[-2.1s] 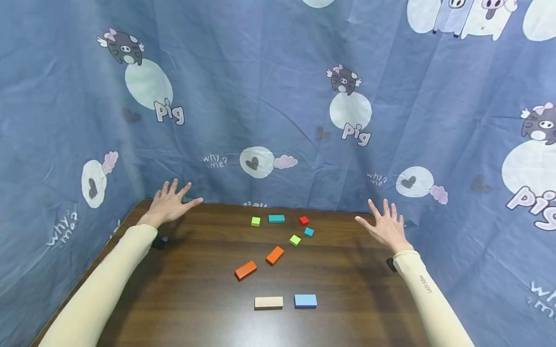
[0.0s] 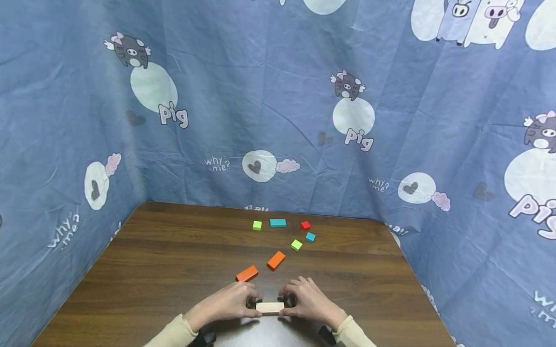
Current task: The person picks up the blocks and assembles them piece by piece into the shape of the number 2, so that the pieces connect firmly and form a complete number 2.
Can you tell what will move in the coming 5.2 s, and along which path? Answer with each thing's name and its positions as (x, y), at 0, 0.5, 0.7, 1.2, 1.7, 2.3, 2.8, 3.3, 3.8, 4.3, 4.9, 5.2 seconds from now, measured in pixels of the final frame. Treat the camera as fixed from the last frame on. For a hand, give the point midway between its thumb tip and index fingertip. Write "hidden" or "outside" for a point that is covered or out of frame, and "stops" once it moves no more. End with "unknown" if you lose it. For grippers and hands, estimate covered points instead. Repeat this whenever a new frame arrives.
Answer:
long natural wood block: (270, 308) (270, 307) (271, 307) (274, 300) (276, 291) (278, 283) stops
left hand: (255, 305) (254, 307) (255, 307) (259, 299) (263, 291) (264, 280) stops
right hand: (272, 304) (273, 304) (273, 304) (276, 298) (277, 290) (279, 282) (278, 280) (279, 280) (285, 284) (290, 301) stops

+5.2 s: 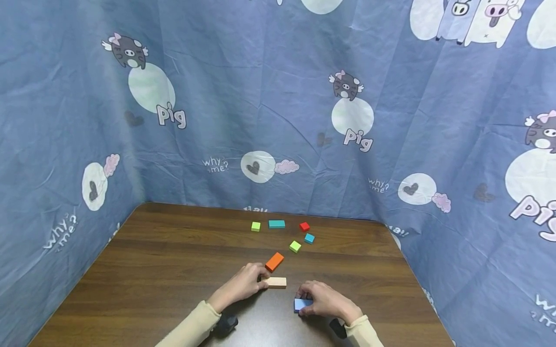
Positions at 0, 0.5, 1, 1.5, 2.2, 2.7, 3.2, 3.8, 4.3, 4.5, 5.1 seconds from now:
light blue rectangular block: (305, 306) (308, 301) (311, 294) (311, 289) (306, 284) (302, 283) (299, 282) (296, 283) stops
right hand: (291, 305) (294, 299) (297, 293) (297, 288) (292, 282) (288, 282) (285, 281) (282, 282) (277, 280) stops

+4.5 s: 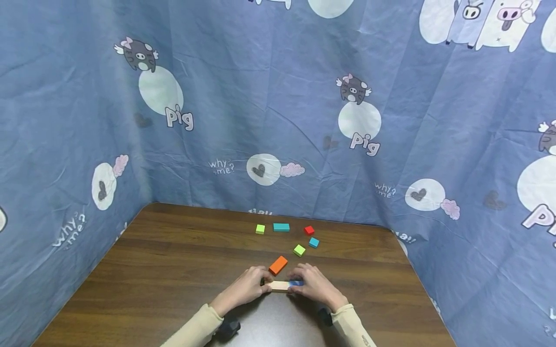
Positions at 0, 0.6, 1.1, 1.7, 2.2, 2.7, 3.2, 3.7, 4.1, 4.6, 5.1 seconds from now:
left hand: (264, 284) (265, 284) (265, 283) (264, 282) (255, 263) (241, 272) stops

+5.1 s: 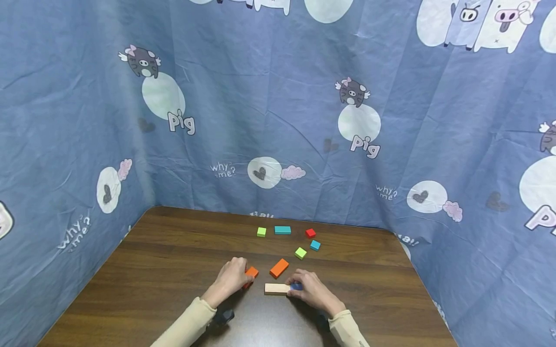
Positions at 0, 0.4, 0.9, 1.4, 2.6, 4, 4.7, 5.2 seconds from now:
orange rectangular block: (249, 276) (251, 273) (254, 272) (258, 272) (262, 275) stops
left hand: (240, 276) (244, 272) (248, 271) (252, 271) (257, 274) stops
right hand: (279, 287) (279, 288) (279, 287) (279, 287) (279, 287) (279, 279) (277, 266) (273, 267)

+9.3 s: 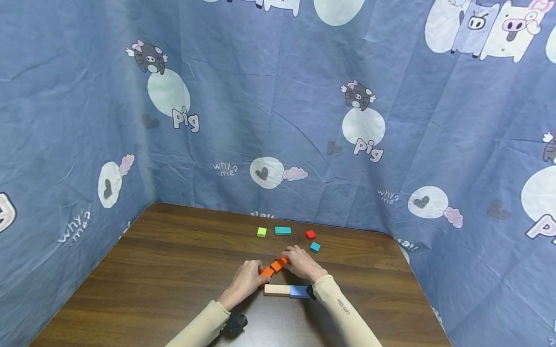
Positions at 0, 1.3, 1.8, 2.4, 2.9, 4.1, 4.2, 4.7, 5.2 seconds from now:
right hand: (273, 261) (270, 261) (270, 262) (270, 262) (275, 257) (294, 253) stops

